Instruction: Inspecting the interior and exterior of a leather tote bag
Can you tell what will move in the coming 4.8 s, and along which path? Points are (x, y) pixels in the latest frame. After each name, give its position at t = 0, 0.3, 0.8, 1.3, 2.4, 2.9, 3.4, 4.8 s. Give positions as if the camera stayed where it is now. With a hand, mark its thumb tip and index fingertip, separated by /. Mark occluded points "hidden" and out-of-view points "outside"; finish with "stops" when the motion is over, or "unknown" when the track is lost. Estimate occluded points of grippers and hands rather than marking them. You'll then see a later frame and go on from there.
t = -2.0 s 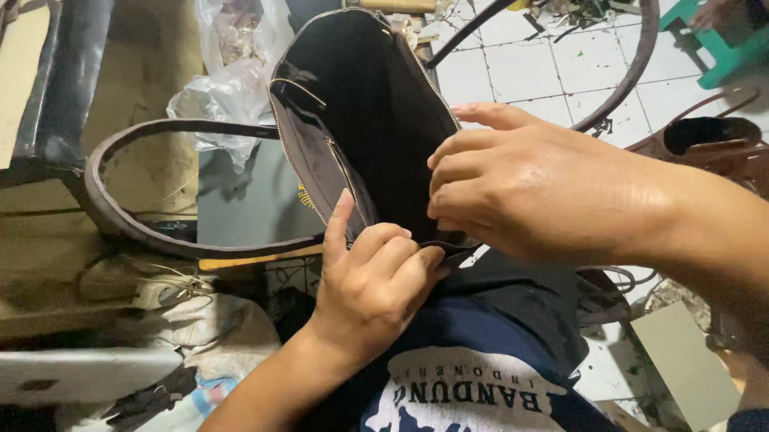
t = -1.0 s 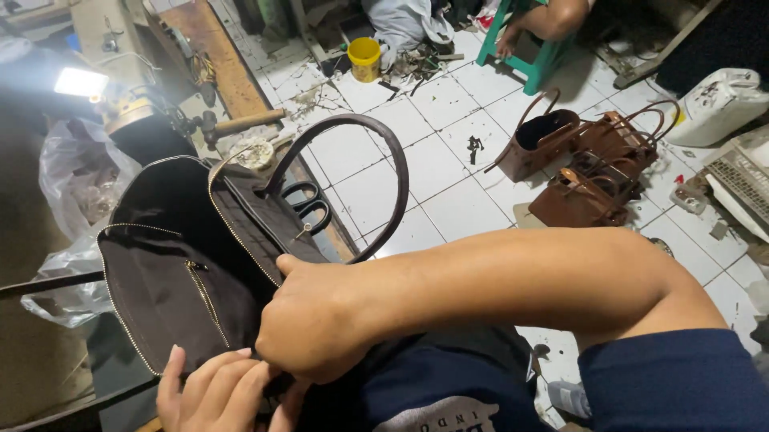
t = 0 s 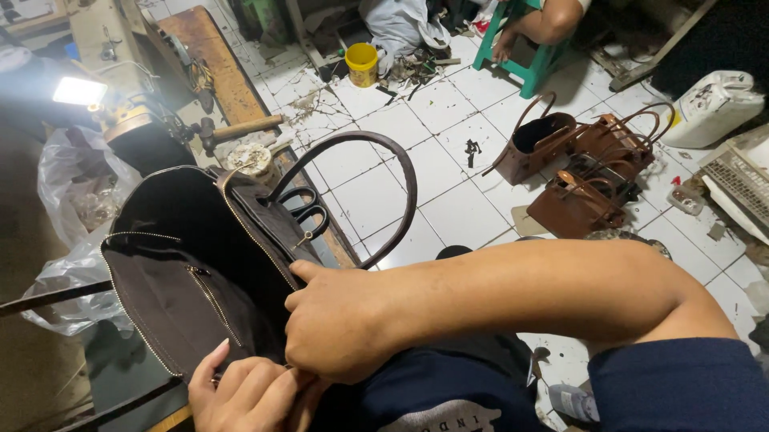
left hand: (310, 369)/(295, 386) (316, 360)/(303, 380) (309, 371)/(301, 382) (302, 378)/(290, 378) (298, 378)/(291, 380) (310, 384)/(297, 382) (316, 377)/(303, 380) (287, 387)/(278, 369)
right hand: (318, 375)/(325, 362) (314, 365)/(326, 359) (294, 358)/(307, 351) (360, 324)/(347, 315) (325, 341)/(312, 339) (324, 353)/(338, 354) (315, 363)/(333, 349) (341, 341)/(321, 329)

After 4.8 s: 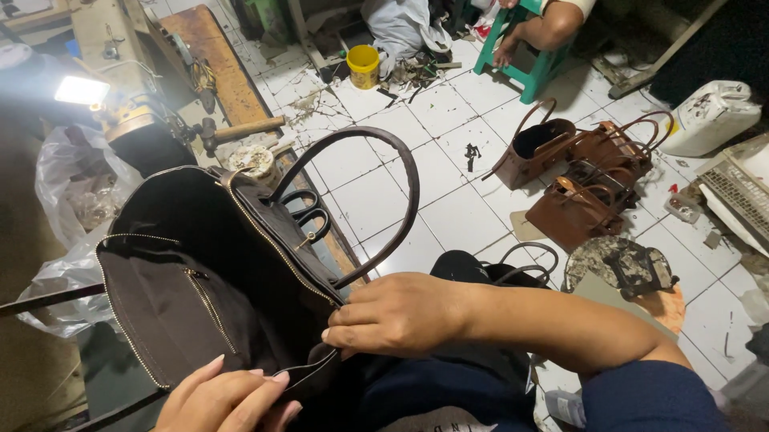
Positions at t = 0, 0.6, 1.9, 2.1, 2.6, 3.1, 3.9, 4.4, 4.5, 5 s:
dark brown leather tote bag: (216, 282) (224, 279) (234, 280) (227, 282) (223, 285) (220, 283) (223, 283) (227, 278) (226, 278) (235, 277)
left hand: (291, 392)/(281, 374) (251, 395)/(227, 359) (257, 380)/(246, 372) (261, 378)/(251, 366) (264, 375)/(251, 365) (266, 372)/(254, 360) (278, 364)/(266, 357) (279, 367)/(263, 359) (279, 368)/(267, 351) (282, 363)/(269, 367)
right hand: (347, 348)/(327, 335) (361, 328)/(337, 310) (366, 321)/(347, 303) (345, 348)/(336, 339) (322, 365)/(319, 370) (306, 370)/(299, 366) (304, 374)/(325, 374) (305, 364)/(329, 361) (308, 361)/(331, 361) (313, 363)/(333, 356)

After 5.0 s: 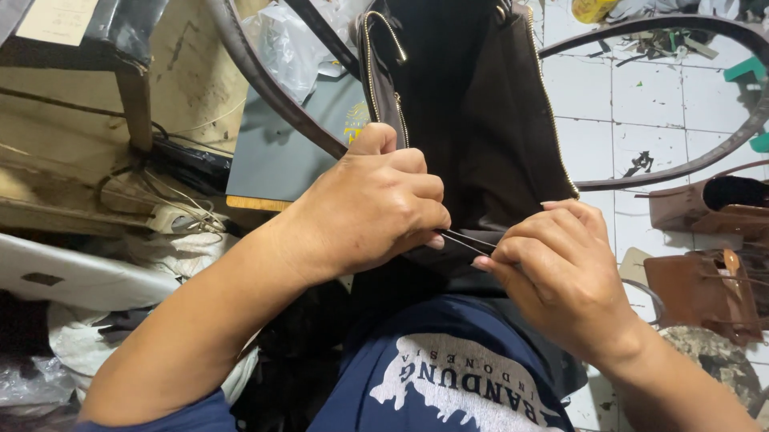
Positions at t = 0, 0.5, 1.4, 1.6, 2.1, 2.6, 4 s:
dark brown leather tote bag: (463, 126) (466, 133) (451, 130) (452, 130) (452, 129) (445, 120) (424, 129)
left hand: (449, 234)/(431, 229) (449, 239)/(432, 242) (426, 233)/(417, 234) (425, 235)/(416, 229) (421, 230)/(411, 226) (405, 228)/(398, 228) (360, 222)/(365, 224)
right hand: (477, 255)/(503, 262) (478, 256)/(506, 265) (539, 254)/(540, 225) (541, 246)/(538, 227) (538, 246)/(538, 227) (525, 247)/(524, 222) (473, 265)/(481, 225)

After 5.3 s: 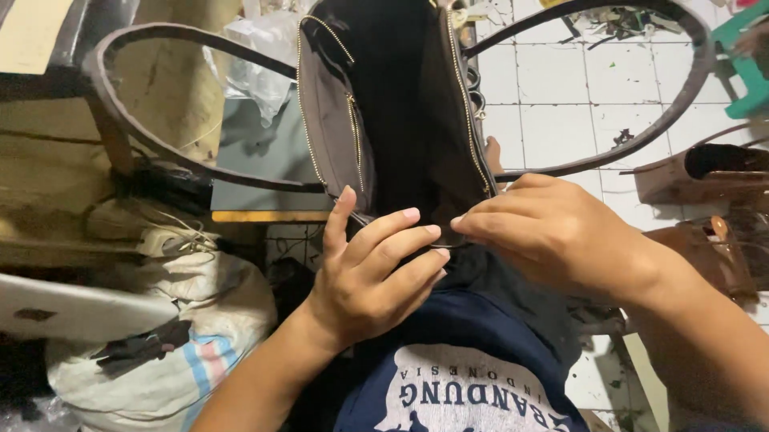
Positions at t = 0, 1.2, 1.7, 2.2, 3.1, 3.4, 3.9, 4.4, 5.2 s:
dark brown leather tote bag: (394, 126) (369, 109) (396, 102) (388, 108) (382, 113) (379, 111) (379, 110) (380, 113) (386, 115)
left hand: (443, 264)/(442, 258) (422, 242)/(411, 239) (420, 266)/(400, 244) (398, 264)/(416, 266) (443, 241)/(432, 237) (441, 245)/(432, 242) (440, 243)/(431, 247) (442, 244)/(435, 244) (453, 243)/(436, 241)
right hand: (483, 233)/(460, 225) (422, 218)/(426, 228) (421, 232)/(425, 233) (437, 228)/(432, 226) (503, 222)/(491, 211) (476, 229)/(460, 218) (468, 232)/(452, 216) (472, 240)/(451, 223) (468, 239)/(454, 220)

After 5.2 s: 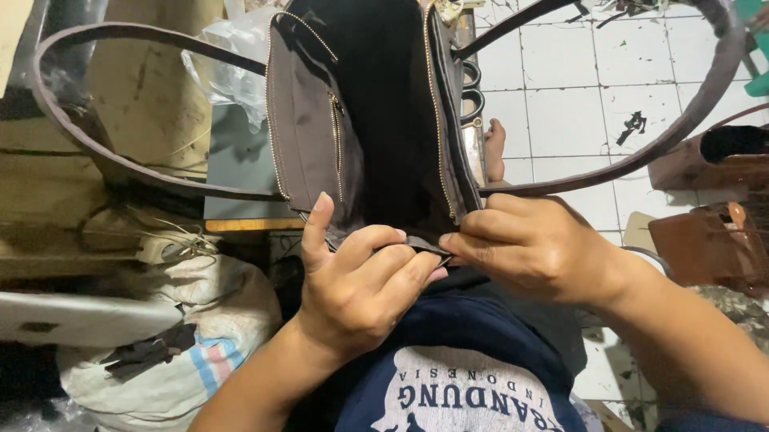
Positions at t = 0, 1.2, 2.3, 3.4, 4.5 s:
dark brown leather tote bag: (370, 130) (374, 135) (376, 135) (392, 134) (401, 137)
left hand: (444, 265)/(428, 261) (381, 256)/(373, 225) (378, 251)/(371, 234) (402, 252)/(394, 245) (396, 251)/(388, 253)
right hand: (462, 258)/(446, 238) (478, 247)/(470, 231) (467, 258)/(457, 225) (488, 243)/(489, 232) (513, 239)/(499, 225)

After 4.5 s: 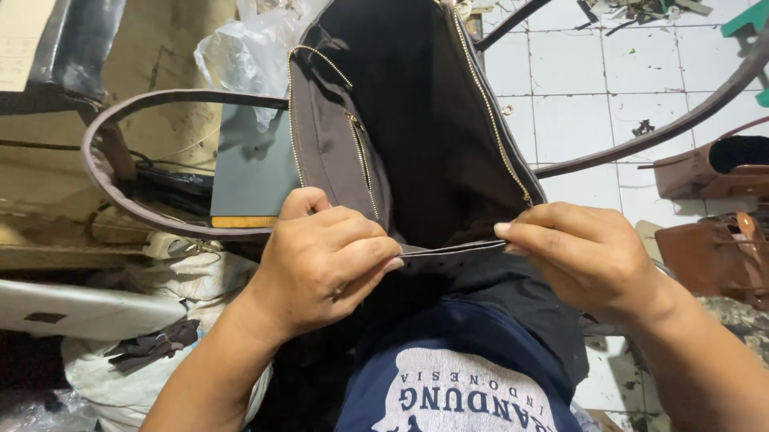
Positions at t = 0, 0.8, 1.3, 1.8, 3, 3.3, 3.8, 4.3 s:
dark brown leather tote bag: (408, 142) (408, 142) (410, 145) (409, 146) (402, 149) (396, 145) (374, 146) (371, 152)
left hand: (400, 253)/(392, 255) (393, 256)/(400, 251) (431, 274)/(431, 254) (435, 269)/(432, 264) (473, 309)/(445, 303) (470, 315)/(453, 289) (411, 297)/(407, 288) (419, 305)/(425, 284)
right hand: (516, 245)/(502, 230) (498, 259)/(498, 250) (505, 258)/(490, 245) (488, 273)/(482, 257) (478, 303)/(472, 283) (468, 299)/(473, 283) (464, 311)/(458, 276) (501, 218)/(496, 214)

